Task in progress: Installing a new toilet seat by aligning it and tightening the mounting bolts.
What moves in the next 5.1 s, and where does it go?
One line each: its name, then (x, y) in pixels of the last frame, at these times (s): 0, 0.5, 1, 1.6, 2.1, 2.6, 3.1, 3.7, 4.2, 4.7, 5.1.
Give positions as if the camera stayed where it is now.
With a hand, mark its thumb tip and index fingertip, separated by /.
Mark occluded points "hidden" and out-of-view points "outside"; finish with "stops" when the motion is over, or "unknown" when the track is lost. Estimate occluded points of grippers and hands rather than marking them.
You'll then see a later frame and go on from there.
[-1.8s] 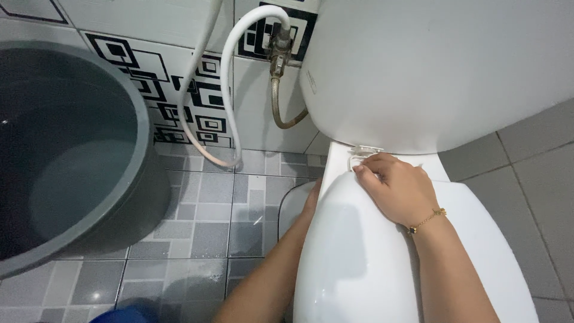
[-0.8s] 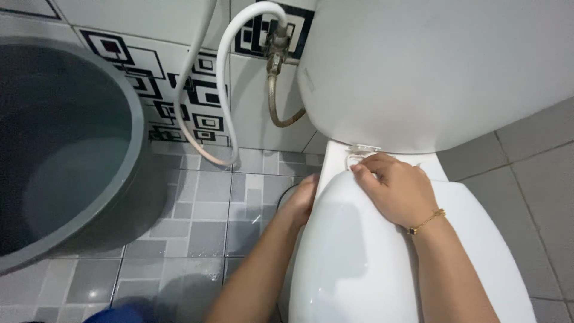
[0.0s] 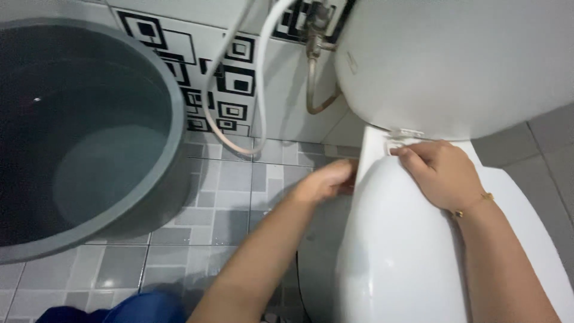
left hand: (365, 162)/(376, 170) (368, 175)/(380, 160) (373, 179)/(387, 174) (372, 164)/(386, 176) (375, 176)/(382, 173) (378, 179)/(385, 173) (374, 173)/(384, 169) (376, 179)/(388, 170) (376, 173)/(386, 177) (373, 175)/(386, 170) (369, 167)/(382, 176)
right hand: (402, 153)/(395, 153) (412, 151)/(404, 151) (415, 163)/(405, 162) (411, 159)/(402, 159) (411, 160)/(401, 162) (403, 164)/(402, 160) stops

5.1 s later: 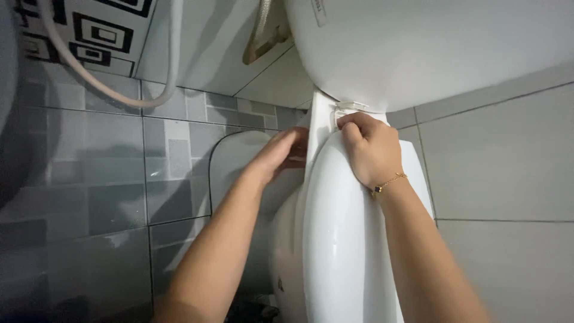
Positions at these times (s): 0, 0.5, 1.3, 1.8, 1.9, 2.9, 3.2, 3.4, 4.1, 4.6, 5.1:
left hand: (305, 127)/(315, 137) (307, 130)/(319, 141) (314, 120)/(323, 133) (315, 120)/(329, 136) (315, 117)/(326, 135) (311, 134)/(322, 127) (313, 128)/(317, 126) (310, 138)/(317, 133) (315, 124)/(320, 125) (316, 124)/(329, 135) (313, 140)/(324, 129)

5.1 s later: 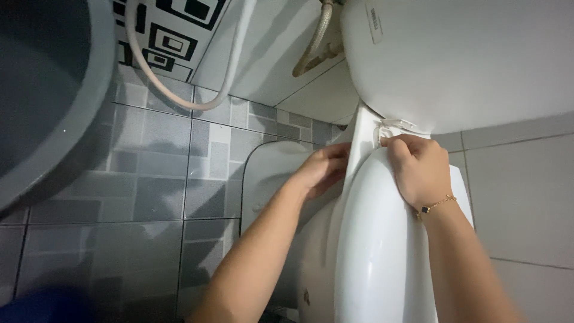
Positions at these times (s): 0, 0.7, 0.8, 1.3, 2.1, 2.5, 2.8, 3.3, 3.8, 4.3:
left hand: (348, 157)/(359, 148) (351, 151)/(355, 142) (349, 150)/(352, 144) (353, 151)/(356, 148) (351, 144)/(361, 164) (355, 145)/(355, 139) (350, 150)/(356, 143) (360, 143)/(371, 144) (349, 158)/(349, 141) (360, 138)/(365, 145)
right hand: (398, 146)/(385, 143) (396, 143)/(385, 141) (396, 143)/(384, 142) (397, 144)/(386, 142) (392, 148)/(382, 148) (392, 142)/(381, 142) (408, 138)/(387, 138) (384, 145)/(388, 141) (385, 148)/(395, 147) (383, 153)/(395, 156)

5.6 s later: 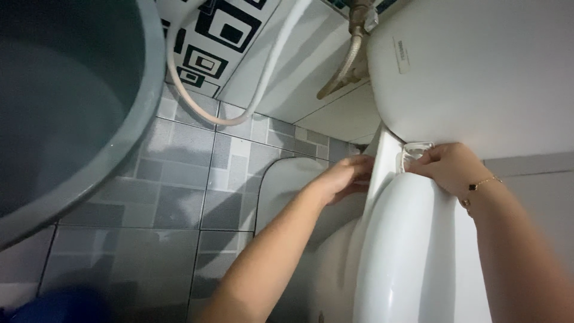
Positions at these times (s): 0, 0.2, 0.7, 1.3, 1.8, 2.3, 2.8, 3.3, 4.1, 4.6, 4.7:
left hand: (371, 163)/(380, 164) (369, 162)/(368, 153) (369, 172)/(373, 162) (371, 171)/(377, 168) (368, 167)/(378, 164) (373, 168)/(380, 170) (371, 163)/(378, 166) (372, 163)/(369, 171) (379, 163)/(387, 178) (378, 164)/(383, 171) (377, 171)/(381, 171)

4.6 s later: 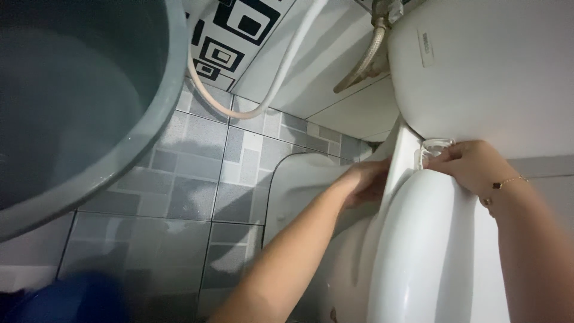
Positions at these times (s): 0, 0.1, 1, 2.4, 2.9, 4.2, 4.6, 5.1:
left hand: (392, 160)/(396, 167) (391, 167)/(395, 167) (390, 160)/(397, 153) (384, 158)/(392, 153) (390, 164)/(391, 154) (363, 140)/(378, 142) (384, 148)/(387, 143) (382, 166)/(395, 155)

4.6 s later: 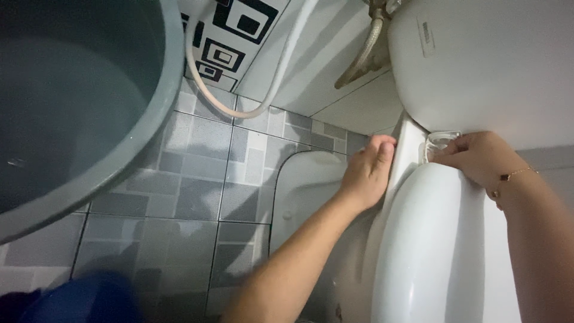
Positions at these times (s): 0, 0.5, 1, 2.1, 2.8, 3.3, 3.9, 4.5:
white plastic hinge bolt cap: (443, 135) (443, 135) (443, 135) (443, 135) (443, 135) (443, 135) (443, 135) (476, 151)
left hand: (387, 144)/(390, 139) (387, 163)/(399, 152) (394, 158)/(398, 146) (394, 165)/(401, 160) (396, 172)/(404, 160) (391, 167)/(395, 154) (382, 149)/(391, 130) (457, 155)/(475, 140)
right hand: (428, 159)/(447, 166) (425, 158)/(442, 157) (429, 162)/(444, 164) (424, 165)/(438, 170) (428, 166)/(442, 168) (430, 165)/(442, 167) (437, 154)/(448, 157) (488, 169)/(491, 151)

